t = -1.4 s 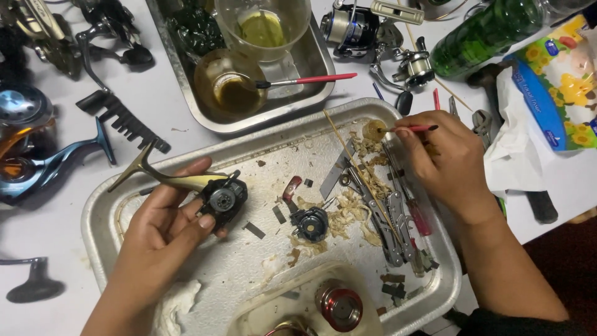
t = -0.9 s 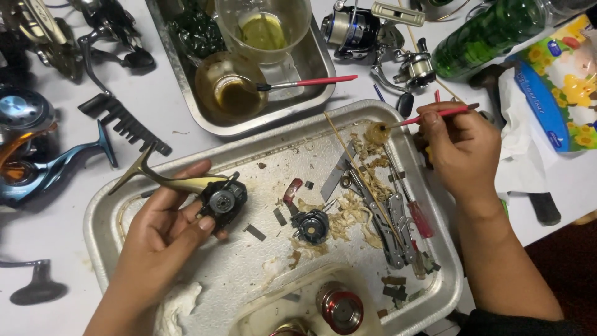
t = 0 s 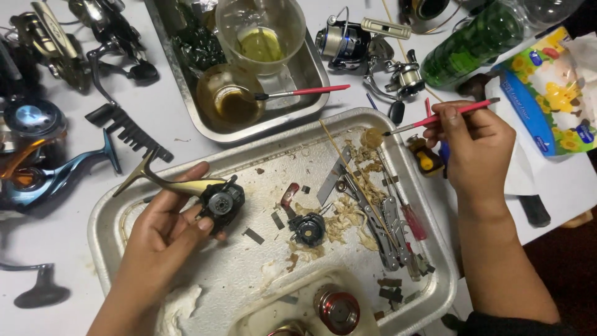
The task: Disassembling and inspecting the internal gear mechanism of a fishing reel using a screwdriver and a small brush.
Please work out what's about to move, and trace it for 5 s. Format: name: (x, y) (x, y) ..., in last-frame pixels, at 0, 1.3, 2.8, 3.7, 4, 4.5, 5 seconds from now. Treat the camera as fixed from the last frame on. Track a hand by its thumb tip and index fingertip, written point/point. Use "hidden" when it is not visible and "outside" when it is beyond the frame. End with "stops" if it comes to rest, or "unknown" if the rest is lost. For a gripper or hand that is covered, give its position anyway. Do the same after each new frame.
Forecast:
small red-handled brush: (440, 117) (298, 193) (292, 205) (285, 234) (271, 242) (271, 245) (286, 237)
left hand: (213, 226)/(207, 171) (212, 229)/(213, 175) (212, 230)/(210, 171) (204, 230)/(208, 176) (207, 231)/(212, 182) (210, 230)/(211, 175) (204, 232)/(209, 181)
right hand: (446, 107)/(436, 108) (299, 195)/(292, 191) (293, 211)/(284, 203) (296, 239)/(279, 242) (285, 278)/(268, 251) (283, 281)/(267, 251) (295, 254)/(284, 244)

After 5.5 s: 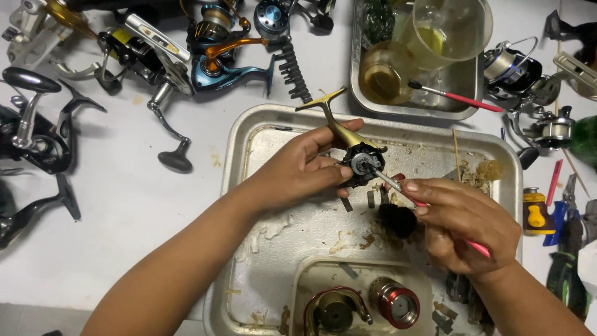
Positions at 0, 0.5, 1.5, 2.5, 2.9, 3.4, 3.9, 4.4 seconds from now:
small red-handled brush: (423, 207) (425, 205) (452, 167) (595, 186) (548, 177) stops
left hand: (351, 175)/(362, 135) (352, 176)/(363, 134) (354, 182)/(369, 136) (356, 183)/(365, 128) (354, 180)/(364, 122) stops
right hand: (432, 225)/(419, 212) (433, 222)/(417, 211) (462, 169)/(456, 162) outside/(592, 174) (548, 176)/(540, 168) (550, 174)/(545, 165) stops

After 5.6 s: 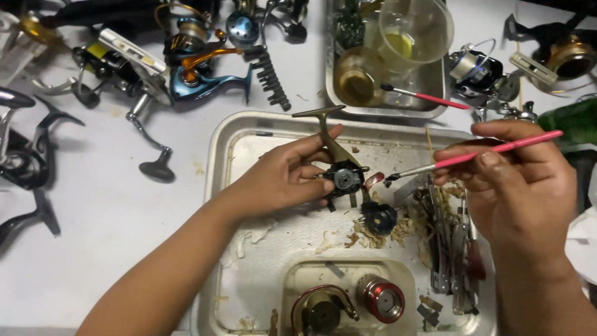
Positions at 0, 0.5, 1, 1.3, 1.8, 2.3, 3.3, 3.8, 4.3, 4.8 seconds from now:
small red-handled brush: (471, 157) (407, 153) (406, 160) (409, 165) (408, 164) (406, 167) (428, 172) (420, 198) (404, 205) (408, 205)
right hand: (480, 156)/(476, 132) (411, 150)/(406, 122) (409, 159)/(410, 134) (414, 165)/(416, 138) (411, 163)/(410, 139) (410, 166)/(411, 141) (430, 172)/(436, 145) (418, 199)/(414, 183) (401, 211)/(396, 193) (407, 210)/(403, 192)

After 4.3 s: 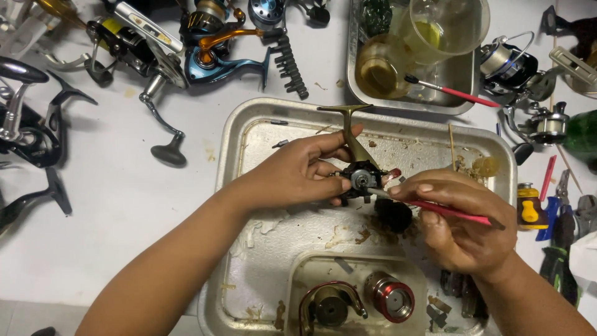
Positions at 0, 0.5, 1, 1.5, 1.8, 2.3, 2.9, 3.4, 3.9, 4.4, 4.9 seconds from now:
small red-handled brush: (429, 206) (434, 206) (427, 205) (434, 213) (430, 213) (423, 210) (428, 211) (426, 209) (434, 193) (429, 203) (428, 209)
right hand: (425, 212)/(421, 193) (432, 212)/(430, 192) (419, 212)/(419, 191) (427, 215)/(427, 197) (422, 218)/(423, 199) (414, 214)/(413, 196) (417, 212)/(420, 197) (414, 210)/(417, 198) (423, 192)/(435, 180) (420, 202)/(418, 190) (420, 208)/(421, 197)

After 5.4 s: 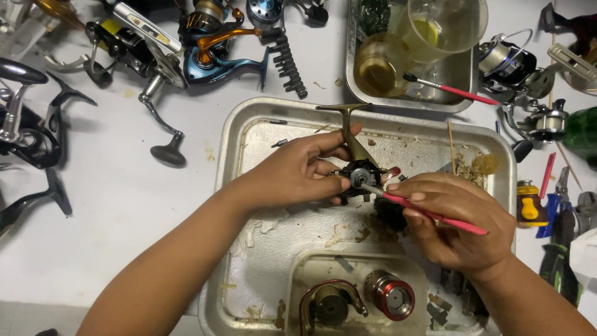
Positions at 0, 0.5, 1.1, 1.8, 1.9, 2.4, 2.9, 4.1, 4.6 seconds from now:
small red-handled brush: (421, 208) (431, 201) (428, 212) (419, 213) (422, 210) (420, 214) (425, 204) (431, 215) (431, 213)
right hand: (411, 212)/(410, 199) (418, 201)/(424, 190) (416, 206)/(417, 199) (408, 212)/(409, 206) (409, 210)/(410, 201) (407, 211)/(409, 205) (412, 202)/(418, 192) (421, 210)/(421, 203) (418, 210)/(424, 199)

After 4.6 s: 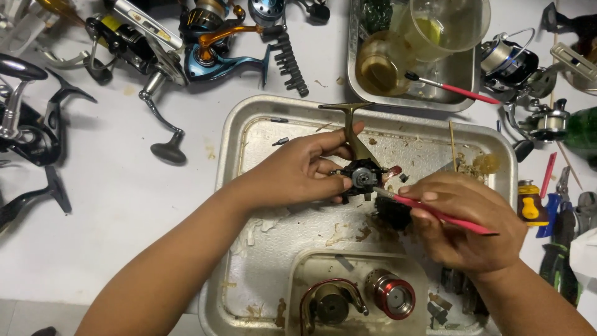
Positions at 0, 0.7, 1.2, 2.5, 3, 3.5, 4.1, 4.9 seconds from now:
gold and black fishing reel body: (362, 166) (362, 166) (362, 166) (360, 157) stops
small red-handled brush: (433, 212) (438, 198) (433, 202) (546, 222) (512, 206) (525, 207) stops
left hand: (350, 185)/(367, 123) (350, 185)/(368, 126) (351, 185)/(366, 123) (347, 180)/(357, 118) stops
right hand: (419, 209)/(426, 198) (428, 199)/(433, 183) (420, 199)/(429, 189) (518, 231)/(519, 221) (494, 224)/(493, 212) (507, 223)/(509, 214) (520, 222)/(513, 217) (505, 223)/(501, 216)

